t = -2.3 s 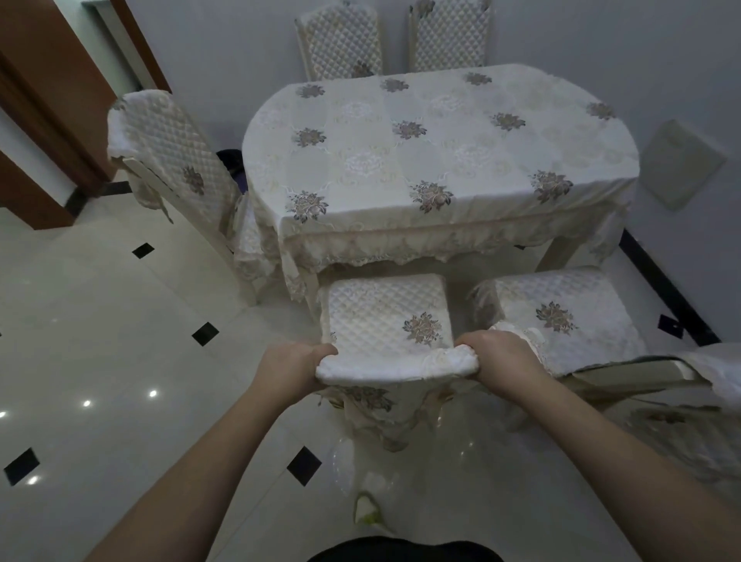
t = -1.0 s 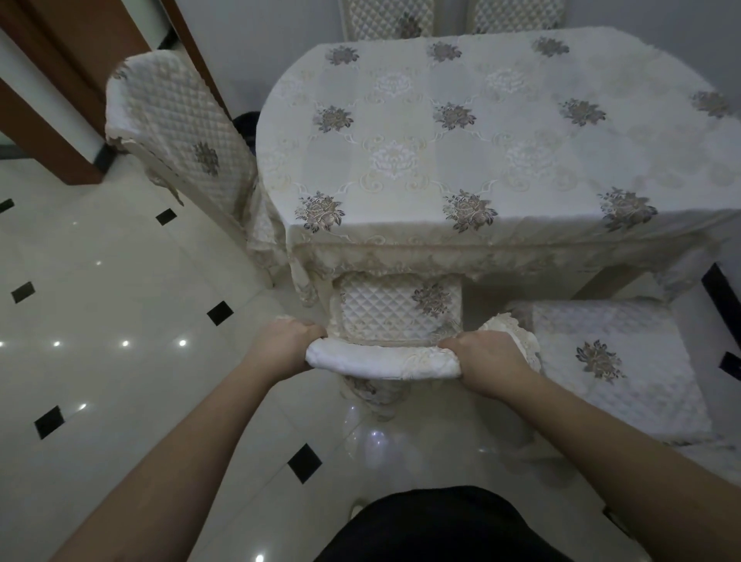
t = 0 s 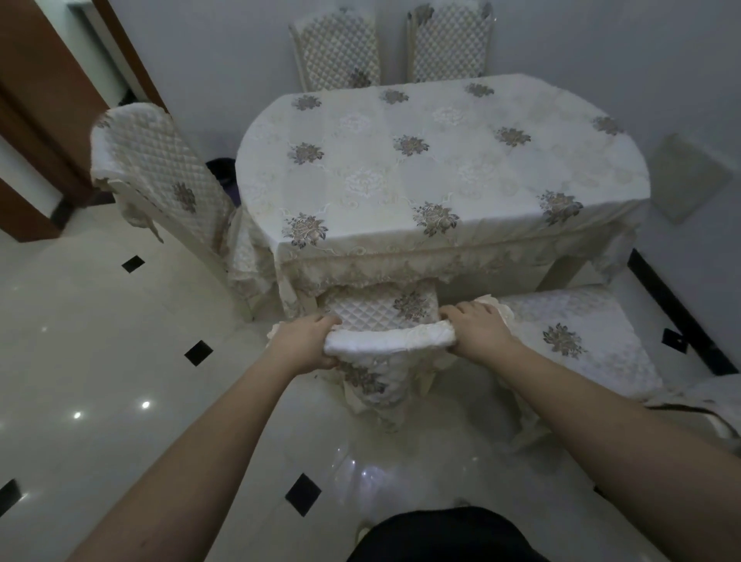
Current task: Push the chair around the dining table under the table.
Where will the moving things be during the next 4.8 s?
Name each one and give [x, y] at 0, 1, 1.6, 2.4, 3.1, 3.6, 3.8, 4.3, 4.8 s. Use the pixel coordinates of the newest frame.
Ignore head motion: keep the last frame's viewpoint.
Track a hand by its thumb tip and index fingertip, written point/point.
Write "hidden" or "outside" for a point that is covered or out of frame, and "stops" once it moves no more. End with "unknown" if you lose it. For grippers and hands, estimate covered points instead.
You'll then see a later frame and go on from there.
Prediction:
dining chair with cream quilted cover: [384, 350] [399, 369] stops
dining chair with cream quilted cover: [602, 371] [602, 371] [602, 371] [602, 371] outside outside outside outside outside
left hand: [339, 360]/[338, 318] [682, 469]/[650, 391] outside outside outside outside outside outside [673, 402]/[667, 387]
right hand: [445, 346]/[441, 315] outside unknown

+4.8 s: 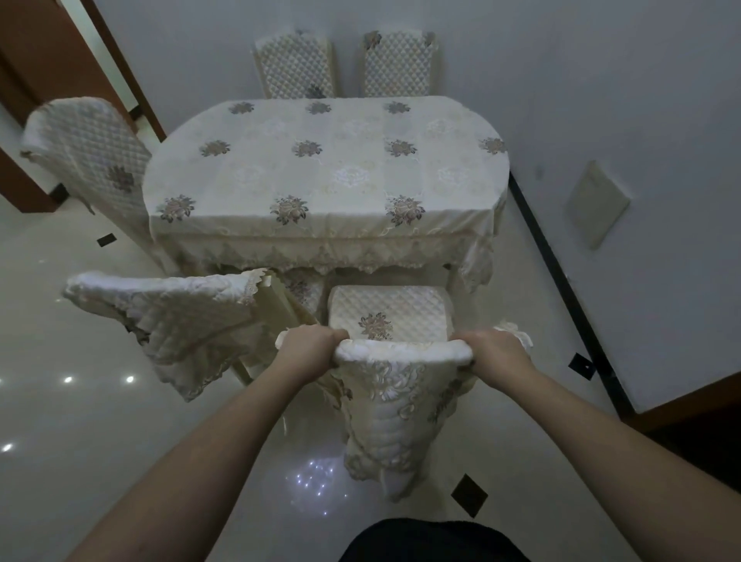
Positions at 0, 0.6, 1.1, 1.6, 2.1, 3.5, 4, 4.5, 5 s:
dining chair with cream quilted cover: [394, 377] [391, 347] [395, 343] [394, 343] [394, 338] stops
left hand: [337, 357]/[340, 345] [336, 306]/[343, 295] [341, 301]/[347, 292] [341, 304]/[347, 290] [346, 298]/[349, 272] [352, 294]/[351, 281] [354, 301]/[350, 283] [366, 321]/[362, 279] [358, 317]/[361, 280]
right hand: [462, 360]/[452, 344] [447, 308]/[439, 299] [448, 296]/[441, 289] [441, 294]/[435, 286] [444, 295]/[438, 286] [460, 295]/[445, 276] [454, 295]/[443, 275] [446, 294]/[439, 281] [444, 305]/[443, 278]

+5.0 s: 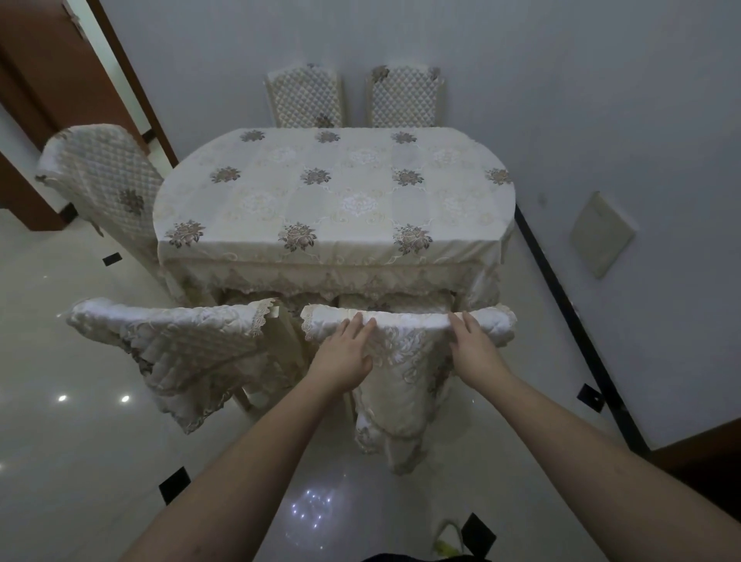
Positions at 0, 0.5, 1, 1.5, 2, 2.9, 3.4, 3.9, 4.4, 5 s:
left hand: [367, 353]/[370, 314] [367, 357]/[366, 310] [370, 359]/[372, 311] [397, 363]/[402, 321] [526, 364]/[520, 321] [684, 262]/[657, 238] [689, 135]/[668, 121] [702, 46]/[677, 42] [598, 31]/[582, 31] [562, 46]/[551, 46]
right hand: [455, 341]/[453, 313] [466, 337]/[474, 319] [467, 341]/[484, 311] [478, 372]/[490, 339] [577, 379]/[579, 368] [723, 270]/[709, 260] [714, 157]/[711, 159] [721, 68]/[704, 68] [624, 35]/[616, 37] [579, 44]/[576, 50]

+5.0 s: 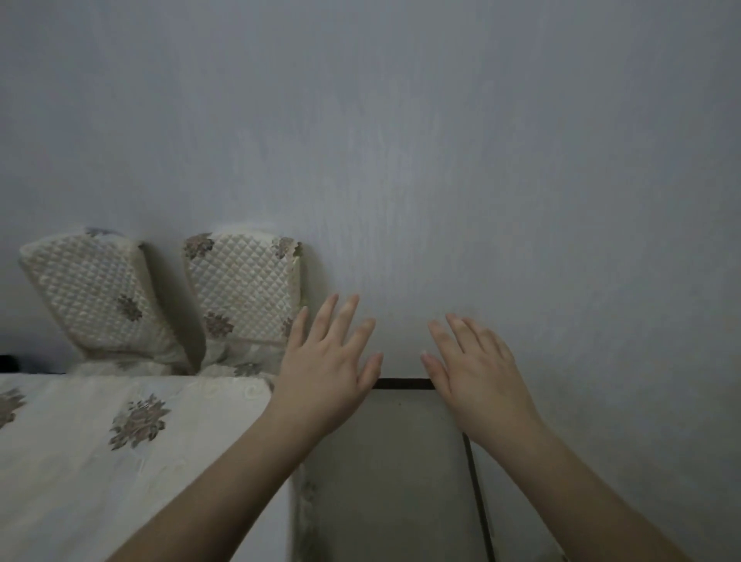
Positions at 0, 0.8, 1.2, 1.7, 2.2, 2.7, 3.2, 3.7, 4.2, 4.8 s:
dining chair with cream quilted cover: [245, 304] [245, 304] [245, 304] [245, 304] [245, 304] [240, 288] [233, 298] [212, 311] [204, 320] [204, 323]
left hand: [375, 356]/[363, 330] [295, 238]/[287, 229] [283, 231]/[275, 226] [273, 231]/[263, 224] [240, 240]/[232, 225] [232, 244]/[227, 229] [220, 251]/[213, 240] [194, 266]/[183, 255] [179, 277]/[167, 266] [182, 276]/[170, 266]
right hand: [425, 350]/[437, 337] [323, 239]/[330, 233] [308, 221]/[311, 216] [291, 210]/[290, 209] [263, 230]/[264, 220] [263, 247]/[267, 240] [253, 251]/[254, 246] [229, 263]/[231, 256] [218, 277]/[218, 265] [219, 279]/[220, 270]

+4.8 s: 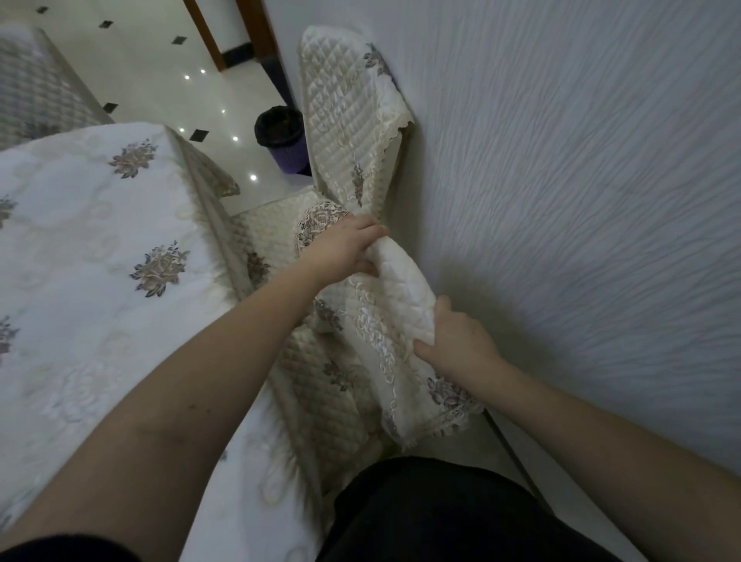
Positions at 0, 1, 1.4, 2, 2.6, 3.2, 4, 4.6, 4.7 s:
dining chair with cream quilted cover: [365, 342] [375, 323] [370, 325] [381, 332] [388, 327] [390, 328] [416, 365] [390, 522] [390, 522]
left hand: [380, 271]/[383, 232] [413, 321]/[393, 295] [473, 370]/[428, 356] [468, 375]/[439, 373] [476, 367]/[445, 366] [488, 368]/[446, 369] [431, 437]/[387, 392] outside outside
right hand: [415, 338]/[437, 314] [429, 290]/[430, 279] [403, 312]/[415, 310] [422, 325]/[426, 321] [427, 312]/[436, 315] [431, 321]/[452, 287] [480, 386]/[485, 372] outside outside

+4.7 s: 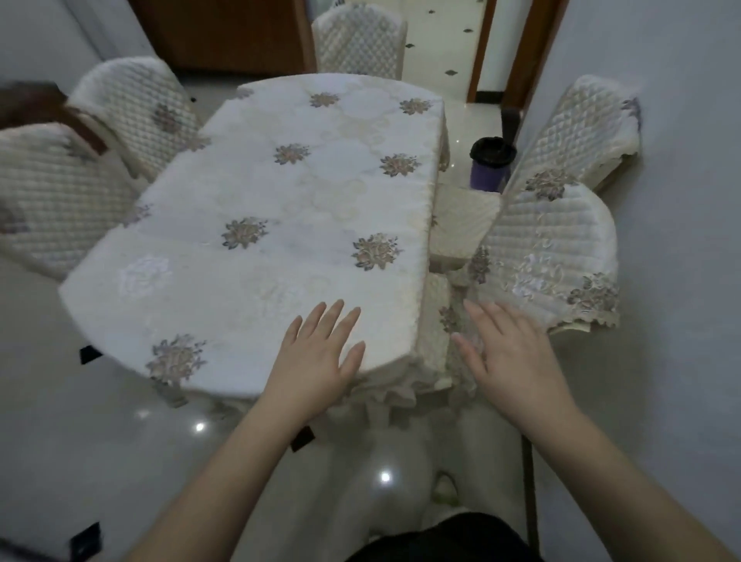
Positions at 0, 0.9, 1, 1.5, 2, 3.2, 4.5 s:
left hand: [360, 343]/[357, 303] outside outside outside outside outside outside
right hand: [459, 336]/[471, 315] outside outside outside outside outside outside

